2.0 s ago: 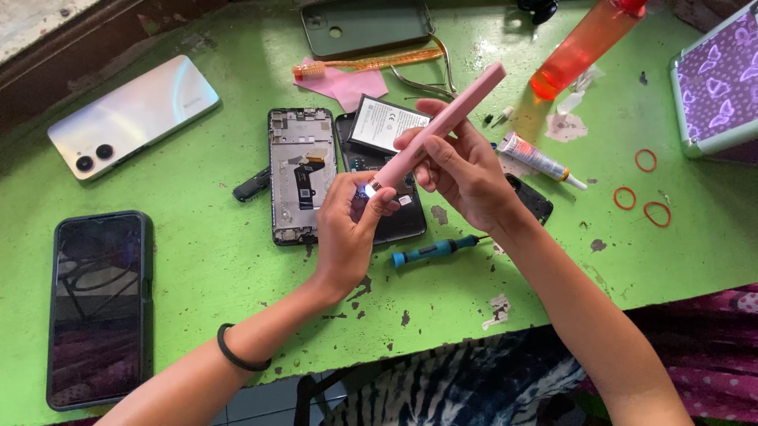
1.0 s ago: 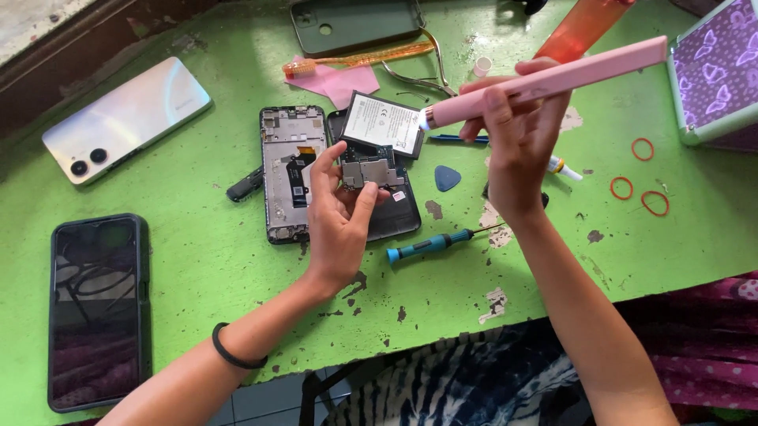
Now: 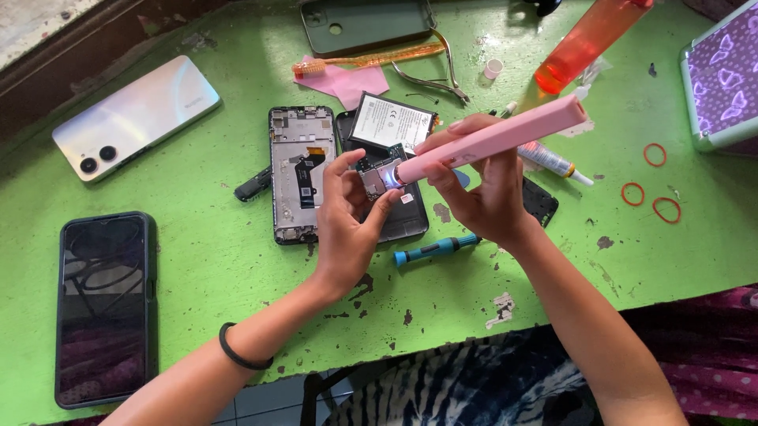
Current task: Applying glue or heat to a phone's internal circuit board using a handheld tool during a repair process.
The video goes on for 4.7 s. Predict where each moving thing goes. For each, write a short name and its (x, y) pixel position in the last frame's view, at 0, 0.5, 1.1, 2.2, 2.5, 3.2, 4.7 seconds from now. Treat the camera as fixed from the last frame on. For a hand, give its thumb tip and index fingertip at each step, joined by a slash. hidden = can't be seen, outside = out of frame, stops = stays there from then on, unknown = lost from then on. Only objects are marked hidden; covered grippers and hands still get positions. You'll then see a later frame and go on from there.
pink handheld light wand: (489, 142) (484, 142) (504, 175) (481, 170) (479, 174) (481, 180) (482, 185)
phone circuit board: (383, 173) (383, 169) (386, 168) (393, 178) (395, 182) stops
left hand: (399, 194)/(361, 150) (392, 192)/(363, 144) (389, 191)/(364, 143) (410, 199)/(387, 147) (411, 203)/(388, 152) stops
right hand: (427, 164)/(452, 132) (421, 162)/(450, 134) (433, 163)/(462, 151) (430, 175)/(447, 159) (428, 176)/(445, 161) (444, 182)/(451, 167) (438, 171)/(444, 174)

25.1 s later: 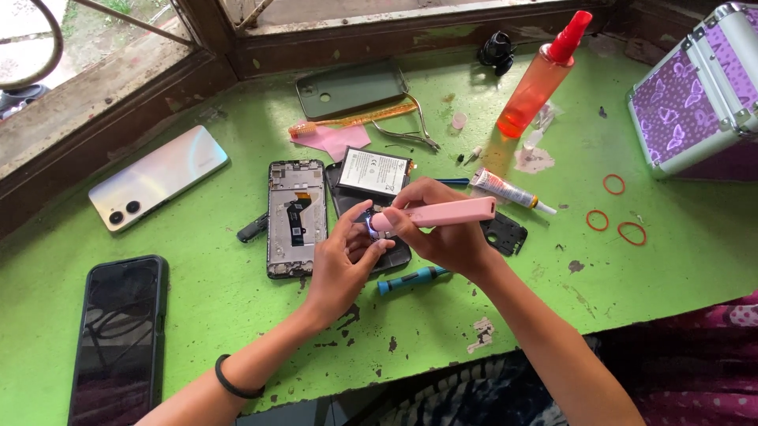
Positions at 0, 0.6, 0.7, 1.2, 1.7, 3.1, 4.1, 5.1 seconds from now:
pink handheld light wand: (432, 215) (433, 215) (433, 215) (448, 210) (448, 211) (446, 212) (443, 214) (452, 195)
left hand: (384, 245)/(369, 201) (385, 245)/(369, 201) (384, 246)/(370, 201) (382, 244)/(369, 201) (378, 236)/(354, 196) (387, 239)/(354, 206) stops
right hand: (388, 211)/(397, 207) (389, 213)/(396, 206) (389, 212)/(396, 206) (401, 200)/(407, 196) (401, 202)/(408, 198) (399, 206)/(407, 204) (396, 207)/(404, 204) (406, 190)/(410, 183)

